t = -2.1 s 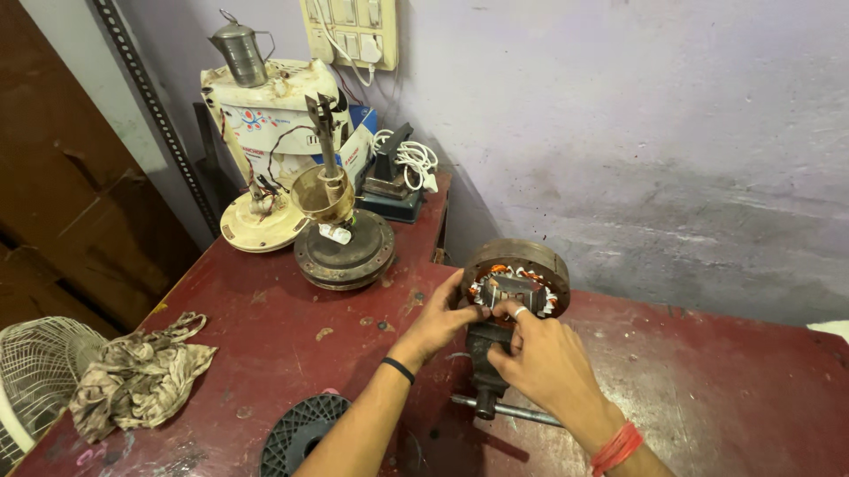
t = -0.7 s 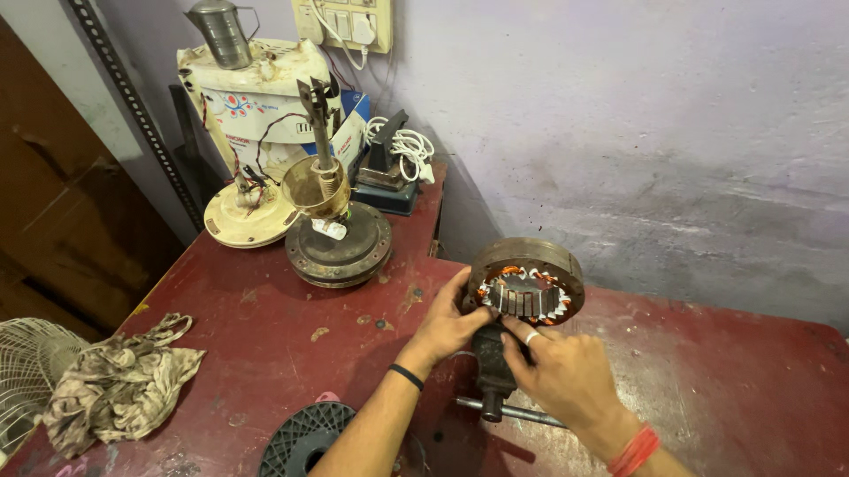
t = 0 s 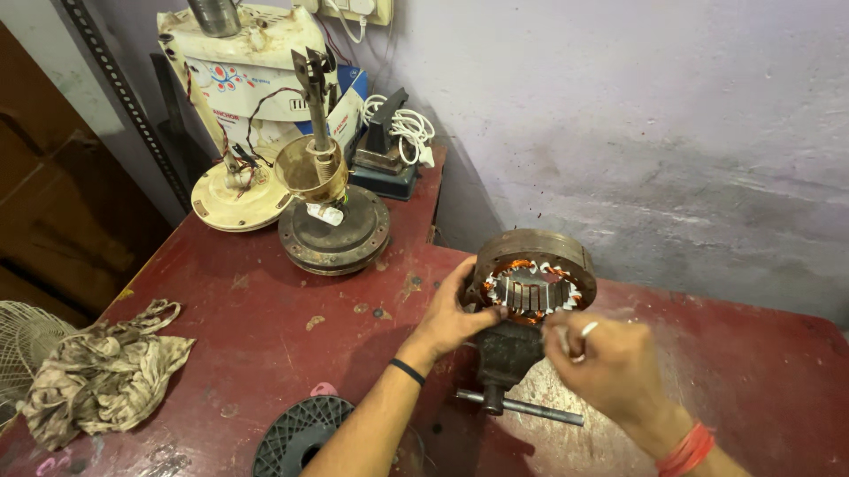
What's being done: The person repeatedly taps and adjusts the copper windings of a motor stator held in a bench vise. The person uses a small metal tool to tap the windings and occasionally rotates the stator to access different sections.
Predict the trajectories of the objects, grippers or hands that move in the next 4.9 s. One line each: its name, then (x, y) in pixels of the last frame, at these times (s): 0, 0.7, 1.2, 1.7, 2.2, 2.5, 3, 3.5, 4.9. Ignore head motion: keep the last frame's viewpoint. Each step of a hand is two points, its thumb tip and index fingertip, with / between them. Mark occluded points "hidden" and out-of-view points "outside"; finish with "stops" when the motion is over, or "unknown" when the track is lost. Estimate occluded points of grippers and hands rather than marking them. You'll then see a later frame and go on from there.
black plastic wire spool: (306, 447) (306, 447) (306, 447) (306, 447) (306, 447) (306, 447) (306, 447) (306, 447) (278, 428)
thin winding wire: (531, 326) (512, 313) (512, 311) (512, 309) (510, 310) (510, 311) hidden hidden hidden
left hand: (506, 312)/(496, 259) (507, 316)/(497, 263) (504, 318)/(493, 259) (506, 313)/(503, 259) (503, 306)/(504, 257) (502, 307)/(504, 255) (503, 316)/(495, 253) (432, 421)/(398, 325) (281, 473)/(258, 355)
right hand: (548, 329)/(546, 314) (518, 337)/(514, 316) (586, 318)/(637, 273) (517, 312)/(530, 274) (514, 314)/(528, 277) (514, 317)/(524, 283) (519, 318)/(528, 284) (599, 389)/(628, 343) (543, 475)/outside

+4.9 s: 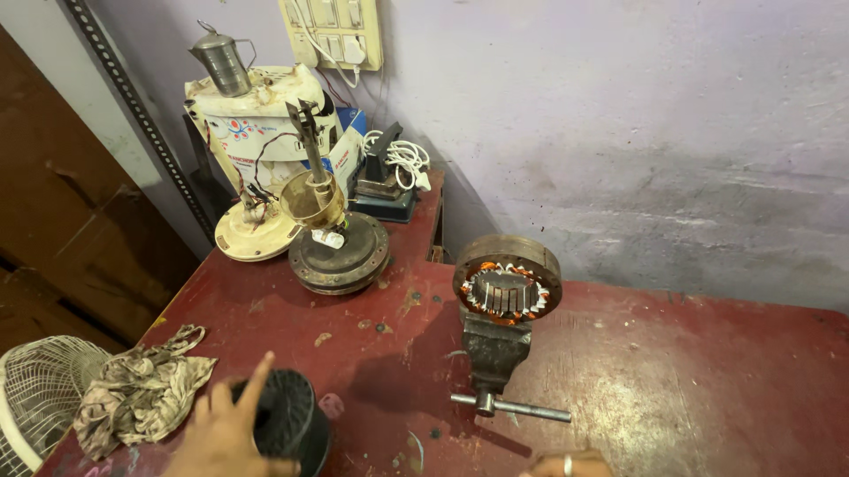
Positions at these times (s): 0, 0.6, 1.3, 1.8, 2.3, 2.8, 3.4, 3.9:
thin winding wire: hidden (460, 349) (468, 312) (460, 317) (479, 328) (487, 312) (478, 311) hidden
left hand: (284, 465)/(264, 359) (362, 425)/(353, 340) (470, 312)/(475, 256) (474, 307)/(478, 264) stops
right hand: (527, 464)/(529, 475) (477, 341)/(484, 340) (467, 323)/(477, 317) (458, 322)/(468, 320) (538, 430)/(535, 428) (494, 364)/(502, 319) (477, 351)/(483, 308) (519, 326)/(558, 305)

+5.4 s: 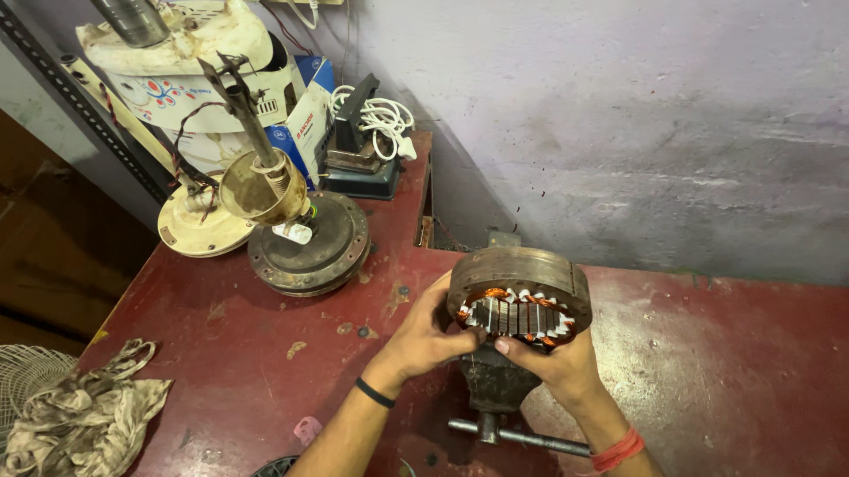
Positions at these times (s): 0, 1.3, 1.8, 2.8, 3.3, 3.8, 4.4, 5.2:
thin winding wire: (490, 338) (490, 336) (489, 339) hidden hidden (469, 426) hidden hidden
left hand: (478, 337)/(487, 264) (478, 338)/(491, 278) (475, 341)/(488, 285) (486, 350)/(494, 291) (463, 421)/(420, 358) outside (488, 462)/(475, 381) (503, 436)/(496, 364)
right hand: (499, 344)/(512, 299) (499, 340)/(513, 296) (497, 345)/(510, 296) (583, 409)/(597, 375) (495, 428)/(487, 398) (475, 423)/(472, 396) (567, 379)/(605, 308) (536, 382)/(510, 308)

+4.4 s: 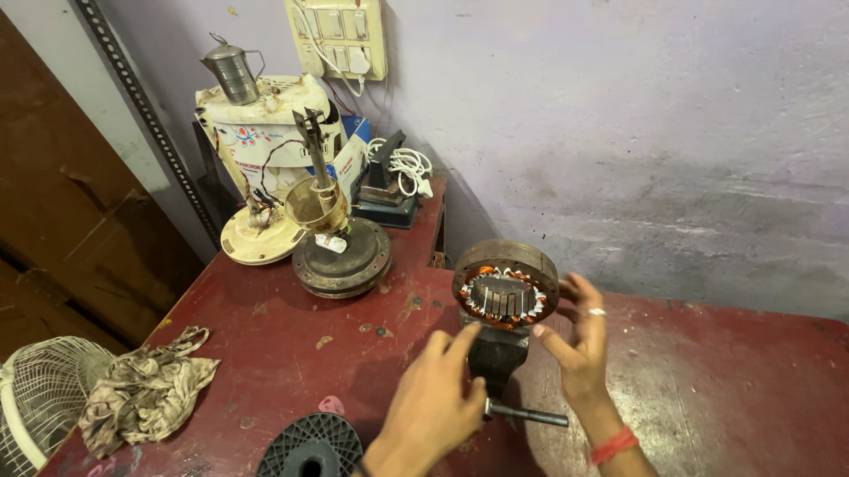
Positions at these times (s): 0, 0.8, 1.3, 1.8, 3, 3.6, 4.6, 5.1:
thin winding wire: hidden hidden hidden hidden hidden (463, 359) (479, 322) (463, 302)
left hand: (475, 384)/(467, 328) (487, 370)/(484, 319) (482, 365)/(480, 322) (474, 367)/(482, 317) (439, 466)/(438, 451) (450, 361)/(455, 374) (466, 325)/(470, 342) (458, 303)/(470, 319)
right hand: (536, 331)/(564, 281) (513, 335)/(497, 287) (493, 324)/(492, 289) (494, 321)/(494, 291) (528, 343)/(535, 320) (473, 349)/(475, 333) (496, 320)/(504, 320) (596, 284)/(572, 290)

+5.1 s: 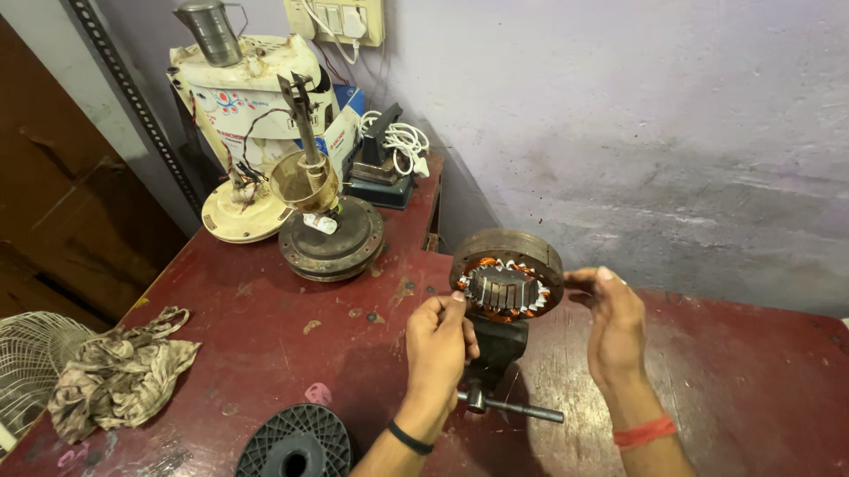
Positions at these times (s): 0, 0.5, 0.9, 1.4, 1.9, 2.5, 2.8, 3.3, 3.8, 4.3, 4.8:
thin winding wire: (466, 291) (483, 287) (485, 283) (485, 301) (483, 302) (485, 300) (485, 295) (482, 288) (488, 290) (482, 295) (489, 294)
left hand: (460, 292)/(472, 309) (476, 293)/(489, 306) (476, 289)/(490, 304) (479, 313)/(492, 335) (475, 317)/(482, 345) (482, 314)/(469, 318) (482, 306)/(472, 328) (483, 296)/(477, 320) (496, 306)/(479, 327) (480, 306)/(468, 337) (487, 316)/(470, 321)
right hand: (607, 277)/(581, 281) (610, 240)/(527, 259) (590, 229)/(516, 264) (580, 223)/(515, 256) (570, 226)/(512, 252) (572, 229)/(514, 252) (536, 235)/(516, 249) (518, 249)/(504, 250) (505, 271)/(487, 254) (517, 255)/(507, 247) (506, 272)/(494, 254)

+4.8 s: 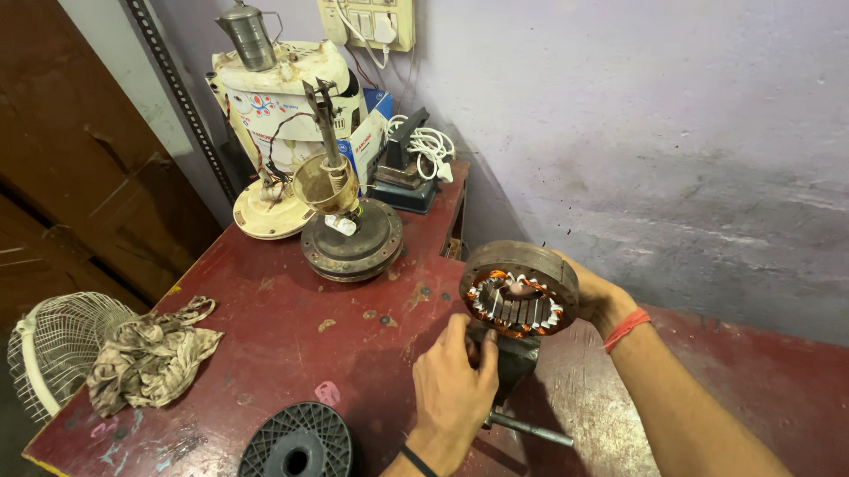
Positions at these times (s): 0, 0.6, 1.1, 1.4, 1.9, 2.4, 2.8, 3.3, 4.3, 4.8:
left hand: (490, 334)/(473, 338) (491, 327)/(474, 343) (493, 325)/(474, 345) (485, 322)/(469, 347) (479, 327)/(470, 344) (482, 330)/(445, 311) (490, 314)/(479, 252) (480, 312)/(485, 253) (480, 315)/(486, 260) (484, 319)/(490, 277)
right hand: (518, 287)/(508, 267) (521, 282)/(519, 263) (533, 273)/(527, 262) (536, 271)/(529, 260) (538, 265)/(528, 260) (511, 281)/(498, 267) (530, 267)/(516, 259) (522, 278)/(499, 265) (537, 284)/(524, 270) (599, 304)/(591, 297)

